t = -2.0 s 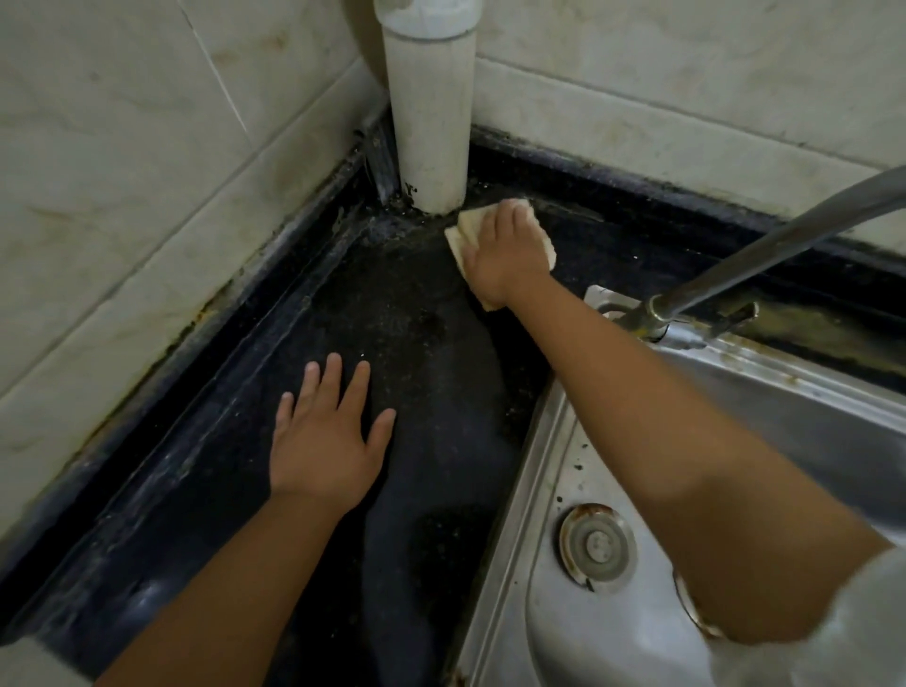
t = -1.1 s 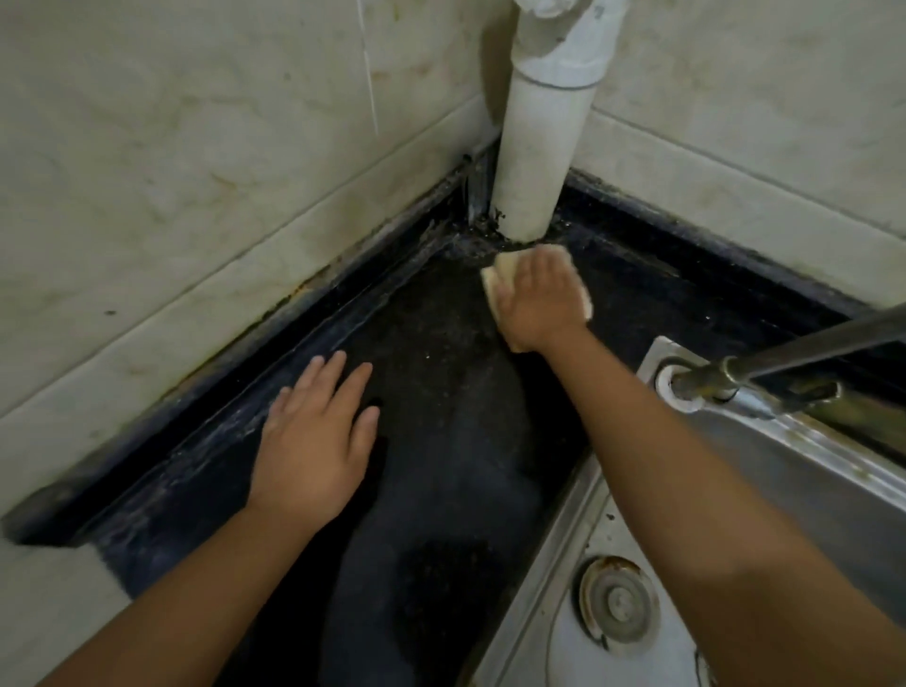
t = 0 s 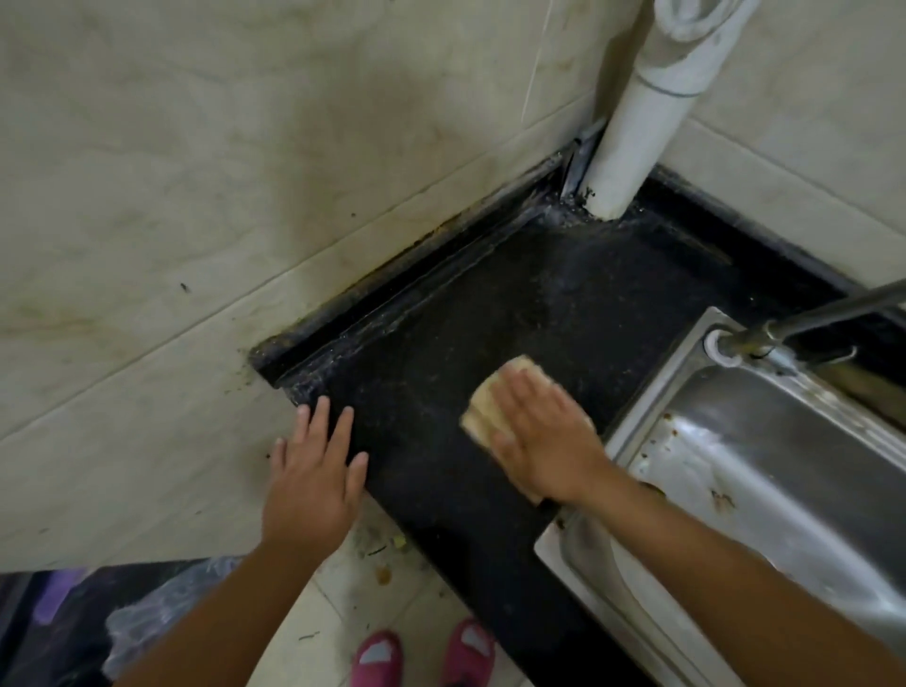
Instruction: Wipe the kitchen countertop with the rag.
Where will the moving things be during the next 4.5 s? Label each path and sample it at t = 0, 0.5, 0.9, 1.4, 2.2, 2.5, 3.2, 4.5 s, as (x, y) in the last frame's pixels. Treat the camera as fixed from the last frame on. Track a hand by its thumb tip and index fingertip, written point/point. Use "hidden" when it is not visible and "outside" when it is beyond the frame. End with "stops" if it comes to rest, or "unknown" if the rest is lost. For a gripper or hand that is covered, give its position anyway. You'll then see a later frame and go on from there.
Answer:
pale yellow rag: (518, 419) (467, 478) (549, 356) (476, 475) outside outside outside outside
left hand: (371, 451)/(346, 405) (358, 437)/(338, 391) (357, 444)/(339, 394) (374, 477)/(367, 422) (862, 623)/(880, 557) outside outside outside
right hand: (498, 406)/(511, 398) (437, 468)/(447, 446) (511, 342)/(546, 313) (474, 478)/(482, 444) outside outside outside outside

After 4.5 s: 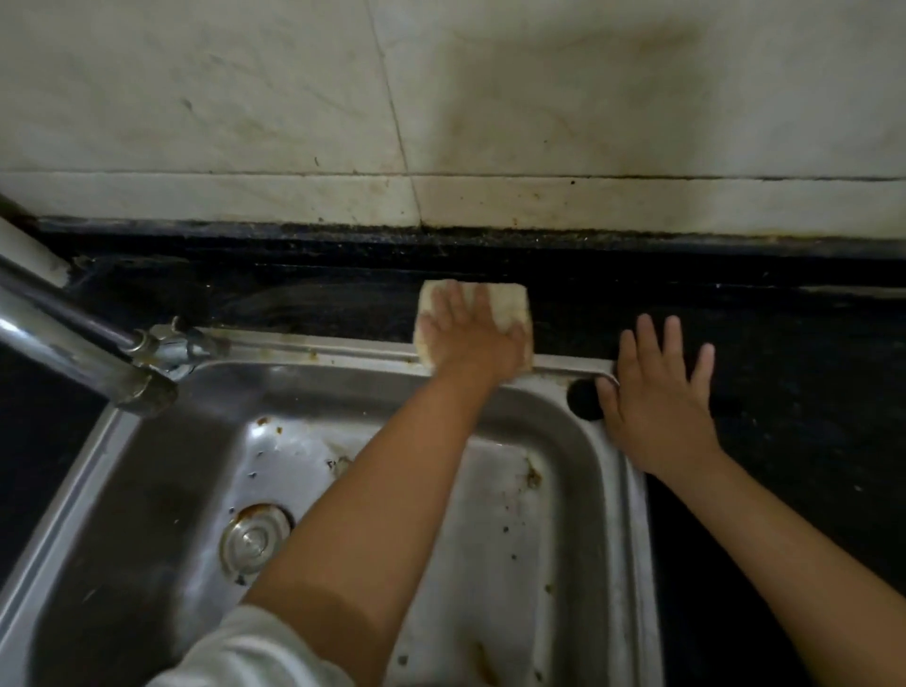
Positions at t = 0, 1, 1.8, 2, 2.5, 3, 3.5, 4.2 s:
pale yellow rag: (474, 324) (639, 339) (274, 298) (311, 295) (302, 301) (465, 314) (607, 365) (283, 491)
left hand: (515, 320)/(476, 280) (680, 356)/(663, 305) (311, 279)/(258, 284) (339, 278)/(297, 265) (335, 290)/(287, 280) (510, 314)/(471, 272) (645, 381)/(651, 365) (275, 499)/(299, 471)
right hand: (599, 369)/(623, 322) (744, 392)/(756, 342) (533, 371)/(549, 351) (538, 355)/(555, 352) (528, 367)/(545, 327) (570, 368)/(605, 314) (703, 432)/(735, 378) (430, 488)/(455, 438)

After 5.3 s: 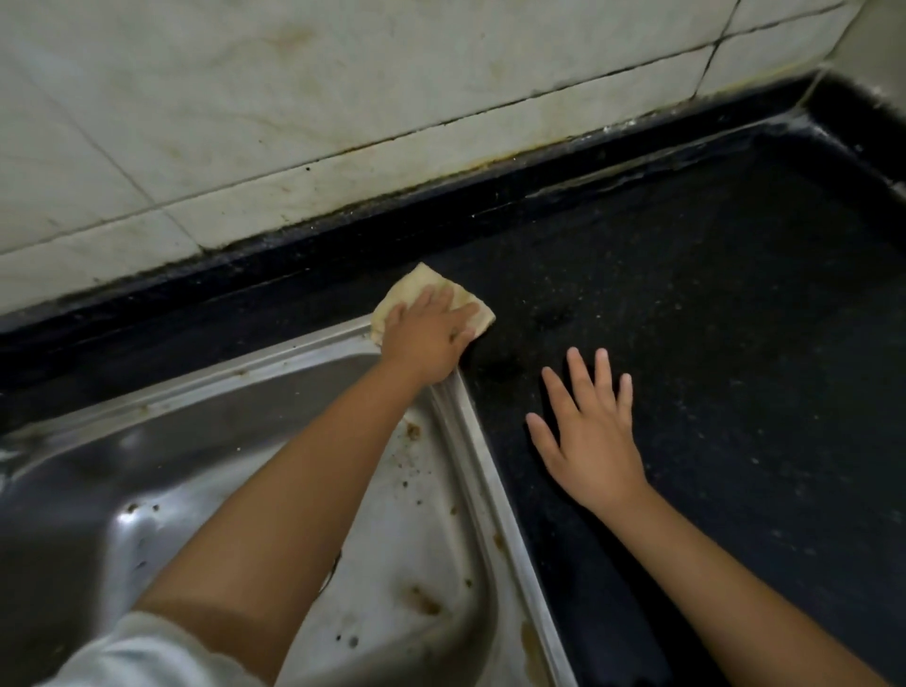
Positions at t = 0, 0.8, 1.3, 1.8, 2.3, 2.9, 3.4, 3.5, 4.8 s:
pale yellow rag: (430, 312) (257, 518) (67, 662) (370, 479) (500, 445) (429, 286) (494, 390) (491, 405) (384, 524)
left hand: (469, 325)/(477, 298) (237, 491)/(255, 460) (27, 650)/(50, 622) (232, 528)/(250, 492) (385, 441)/(393, 416) (321, 415)/(321, 395) (338, 423)/(339, 400) (319, 444)/(324, 421) (243, 527)/(265, 456)
right hand: (529, 416)/(545, 389) (361, 468)/(379, 400) (116, 632)/(108, 599) (400, 433)/(395, 480) (489, 445)/(495, 425) (394, 286)/(396, 264) (477, 399)/(479, 388) (482, 408)/(486, 396) (375, 480)/(386, 450)

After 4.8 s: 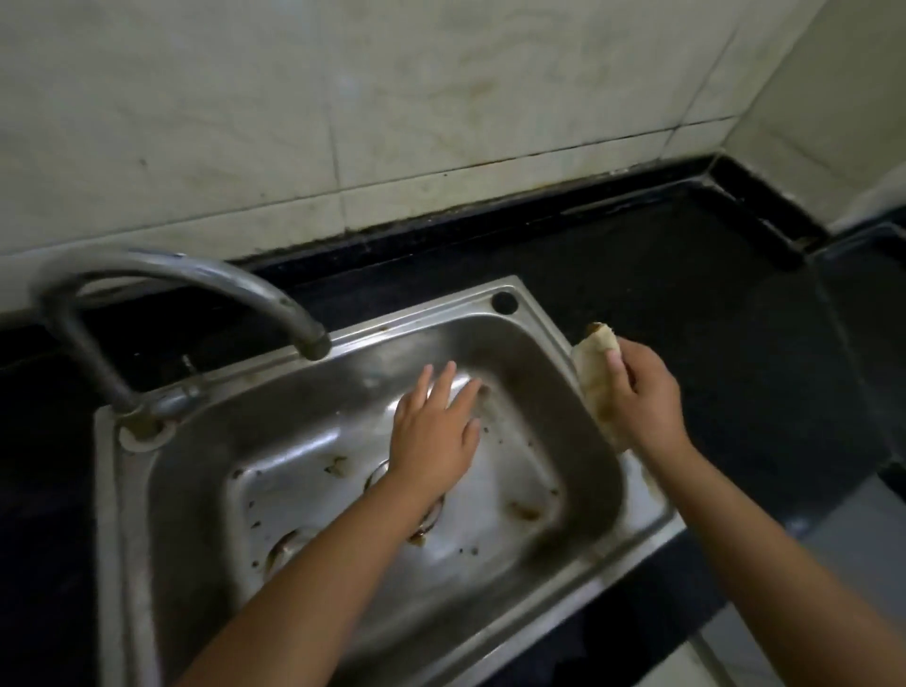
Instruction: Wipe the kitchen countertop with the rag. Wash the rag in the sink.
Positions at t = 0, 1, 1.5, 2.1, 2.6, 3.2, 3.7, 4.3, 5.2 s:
pale yellow rag: (600, 380) (687, 379) (668, 388) (598, 503) (392, 458) (340, 421) (343, 432) (363, 432) (377, 438)
small metal faucet lever: (191, 373) (191, 373) (191, 373) (191, 373) (191, 373) (196, 380) (201, 386) (211, 392) (211, 392)
left hand: (476, 409)/(476, 364) (598, 380)/(592, 350) (598, 391)/(592, 359) (506, 457)/(501, 411) (242, 465)/(219, 411) (196, 395)/(197, 338) (234, 423)/(222, 367) (333, 439)/(363, 454) (352, 419)/(391, 417)
right hand: (604, 347)/(589, 340) (674, 382)/(649, 380) (674, 418)/(641, 393) (596, 481)/(562, 450) (366, 460)/(386, 401) (365, 389)/(335, 385) (363, 394)/(343, 391) (376, 412)/(352, 422) (360, 399)/(352, 391)

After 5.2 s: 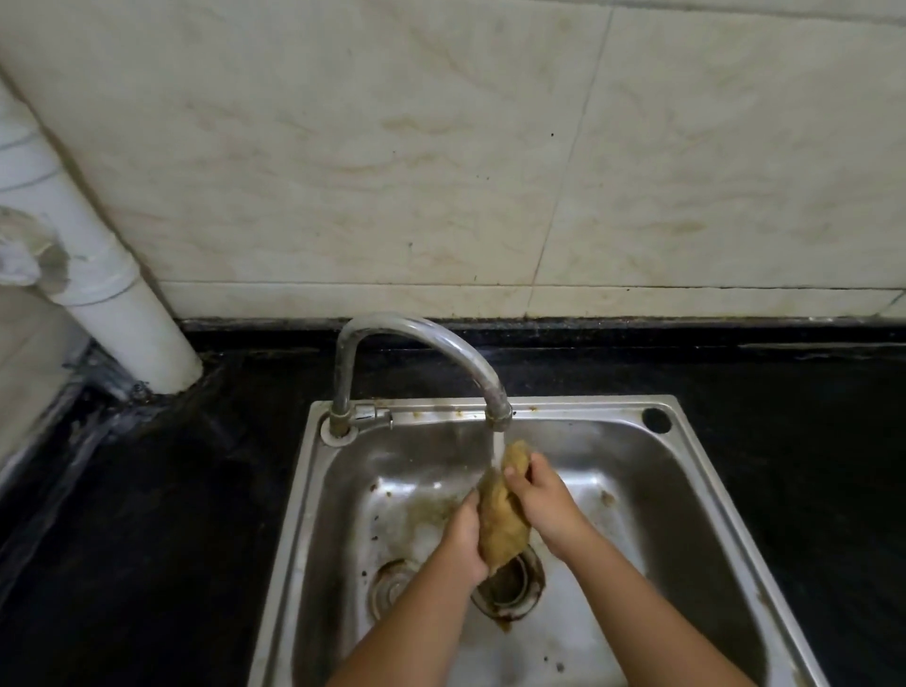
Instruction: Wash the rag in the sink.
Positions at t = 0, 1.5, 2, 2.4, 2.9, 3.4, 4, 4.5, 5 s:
pale yellow rag: (504, 510) (514, 502) (504, 514) (491, 492) (501, 497) stops
left hand: (485, 483)/(519, 494) (498, 460)/(519, 460) (495, 466)/(510, 468) (476, 447)/(493, 455) (476, 453)/(492, 458) (480, 455)/(501, 454) (489, 449)/(496, 454) (486, 488)/(487, 481) (487, 447)/(504, 450)
right hand: (502, 469)/(496, 460) (524, 459)/(511, 473) (506, 453)/(504, 479) (501, 466)/(497, 488) (536, 438)/(521, 455) (518, 449)/(512, 465) (512, 473)/(503, 477) (530, 485)/(501, 461) (503, 442)/(500, 459)

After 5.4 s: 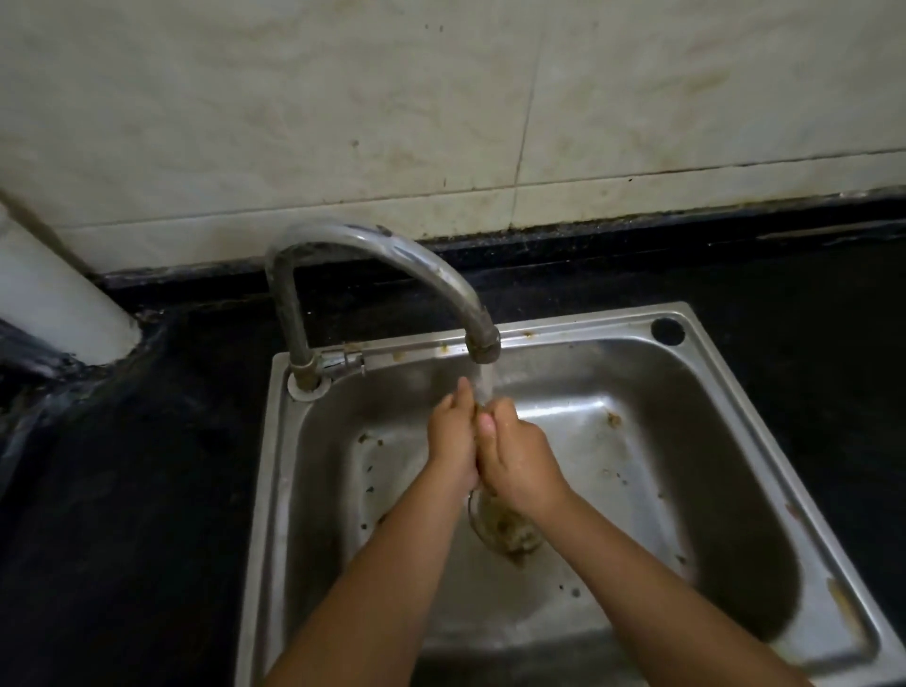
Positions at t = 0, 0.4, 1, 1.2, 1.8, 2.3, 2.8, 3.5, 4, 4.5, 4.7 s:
pale yellow rag: (477, 450) (483, 436) (505, 437) (512, 438) (518, 415) (494, 451) (490, 447) (485, 442) (479, 436) (480, 429) (470, 427)
left hand: (469, 379)/(490, 396) (458, 380)/(487, 397) (475, 380)/(498, 396) (487, 371)/(516, 391) (464, 402)/(498, 405) (456, 387)/(498, 412) (470, 372)/(501, 399) (408, 380)/(403, 384) (362, 351)/(367, 353) (380, 367)/(357, 363) (439, 404)/(475, 422)
right hand: (471, 399)/(473, 420) (483, 396)/(478, 415) (489, 388)/(488, 410) (519, 376)/(512, 403) (509, 385)/(510, 373) (497, 416)/(503, 448) (494, 383)/(490, 418) (509, 374)/(500, 395) (509, 365)/(499, 391) (512, 366)/(502, 393) (485, 385)/(481, 404)

